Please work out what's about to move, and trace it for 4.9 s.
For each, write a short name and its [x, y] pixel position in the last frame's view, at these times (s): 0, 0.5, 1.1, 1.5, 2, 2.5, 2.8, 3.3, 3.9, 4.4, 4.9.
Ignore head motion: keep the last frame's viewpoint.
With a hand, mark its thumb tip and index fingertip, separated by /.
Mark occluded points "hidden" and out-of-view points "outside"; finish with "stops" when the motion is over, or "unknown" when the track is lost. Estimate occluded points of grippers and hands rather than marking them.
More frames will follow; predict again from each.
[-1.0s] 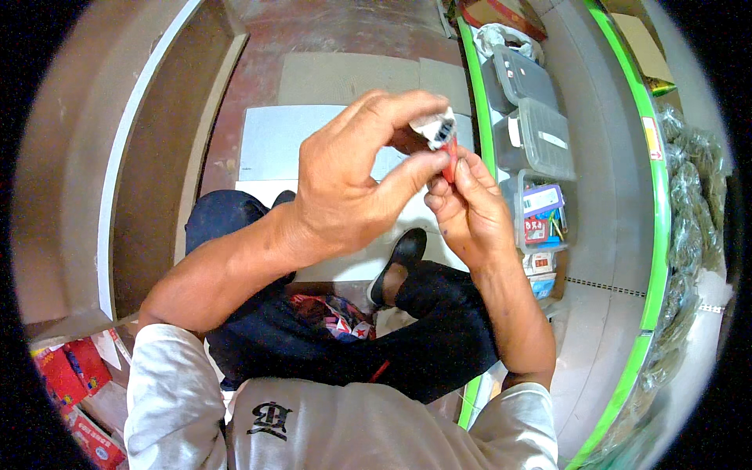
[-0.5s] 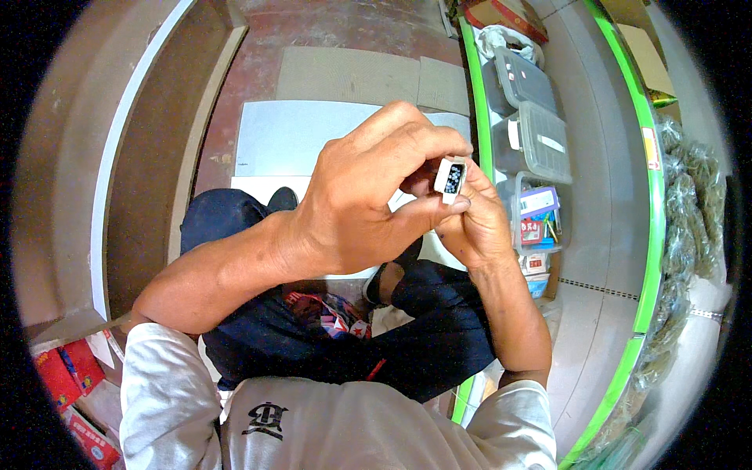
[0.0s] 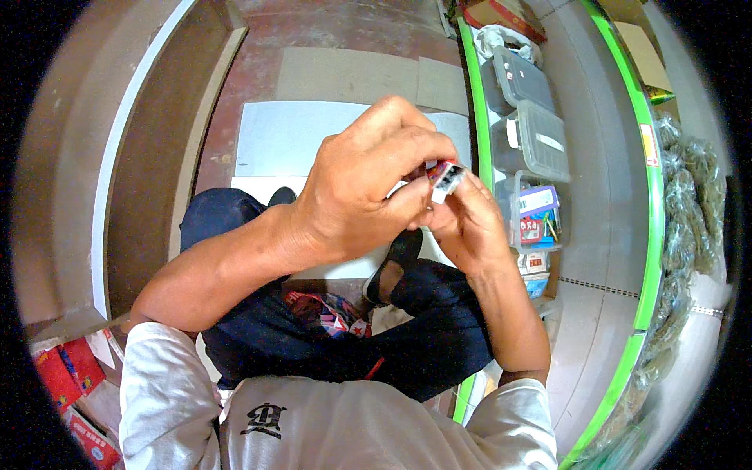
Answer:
small red cardboard box: [443, 181] [443, 177] [447, 193] [441, 186] [470, 156] [443, 139] [437, 134] [443, 202] [451, 186] [422, 195] [430, 197]
left hand: [433, 183]/[443, 152] [445, 194]/[442, 159] [448, 219]/[464, 176] [439, 203]/[450, 164] [434, 132]/[441, 108] [383, 79]/[459, 97] [463, 168]/[471, 105] [468, 223]/[492, 159] [471, 224]/[473, 129] [461, 216]/[473, 150] [457, 214]/[468, 159]
right hand: [461, 166]/[423, 151] [423, 190]/[427, 153] [424, 193]/[427, 160] [426, 193]/[427, 159] [440, 182]/[437, 164] [417, 178]/[426, 158] [414, 185]/[425, 158] [407, 196]/[426, 176] [409, 201]/[418, 182] [406, 203]/[416, 182] [428, 195]/[441, 168]

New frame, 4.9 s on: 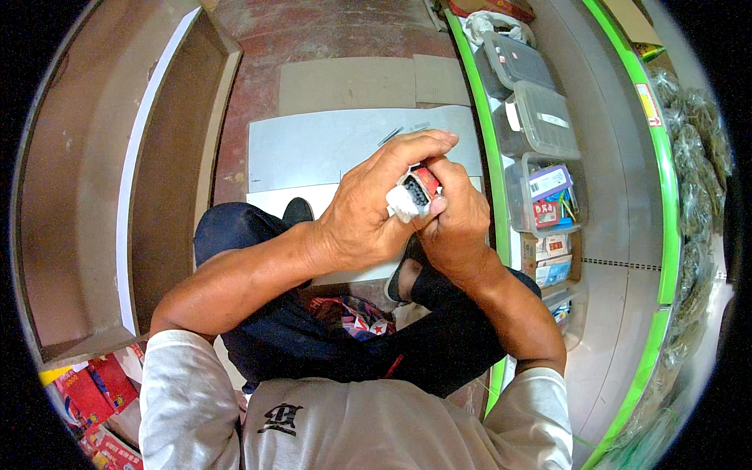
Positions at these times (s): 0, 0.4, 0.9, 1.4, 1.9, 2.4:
small red cardboard box: [417, 190] [381, 117] [414, 141] [418, 164] [408, 186] [417, 165]
left hand: [443, 203]/[445, 147] [402, 142]/[403, 130] [424, 171]/[419, 161] [425, 197]/[433, 176] [409, 203]/[433, 173] [413, 191]/[417, 172]
right hand: [420, 189]/[424, 160] [439, 163]/[454, 138] [444, 173]/[449, 158] [427, 194]/[447, 176] [419, 210]/[442, 199] [421, 209]/[433, 184]

